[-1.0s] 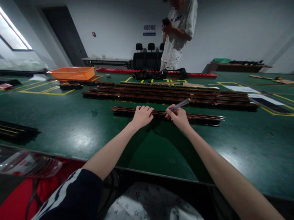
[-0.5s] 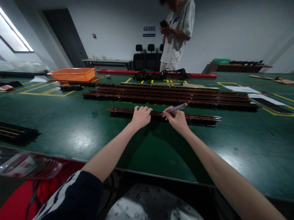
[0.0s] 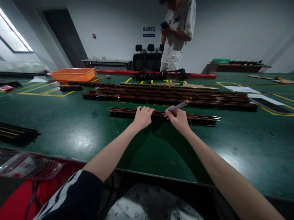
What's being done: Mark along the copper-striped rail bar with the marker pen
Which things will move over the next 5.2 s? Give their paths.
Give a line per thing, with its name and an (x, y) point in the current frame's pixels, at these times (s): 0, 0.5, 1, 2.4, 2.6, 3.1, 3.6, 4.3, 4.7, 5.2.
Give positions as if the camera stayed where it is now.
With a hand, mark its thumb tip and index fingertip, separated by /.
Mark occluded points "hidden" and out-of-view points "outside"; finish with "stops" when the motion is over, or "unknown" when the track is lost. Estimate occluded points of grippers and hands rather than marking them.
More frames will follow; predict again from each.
left hand: (148, 115)/(154, 111) (147, 114)/(153, 111) (151, 115)/(153, 111) (155, 116)/(151, 112) stops

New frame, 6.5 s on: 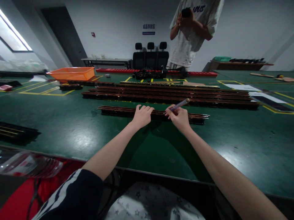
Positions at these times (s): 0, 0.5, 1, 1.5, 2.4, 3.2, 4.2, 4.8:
right hand: (165, 109)/(166, 112) (169, 108)/(168, 112) (170, 108)/(169, 112) stops

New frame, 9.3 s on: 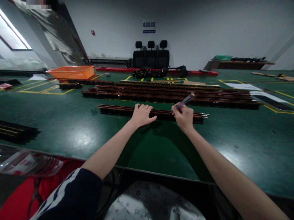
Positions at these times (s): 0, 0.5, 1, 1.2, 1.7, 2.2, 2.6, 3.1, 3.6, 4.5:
right hand: (173, 106)/(172, 110) (170, 107)/(170, 112) (170, 107)/(169, 111) (168, 107)/(168, 111) stops

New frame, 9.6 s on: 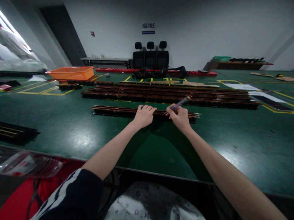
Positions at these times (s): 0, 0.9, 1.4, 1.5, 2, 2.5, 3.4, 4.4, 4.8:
copper-striped black rail bar: (144, 114) (139, 113) (140, 113) (140, 113) (139, 113) (139, 113) (140, 113) (140, 113) (137, 113)

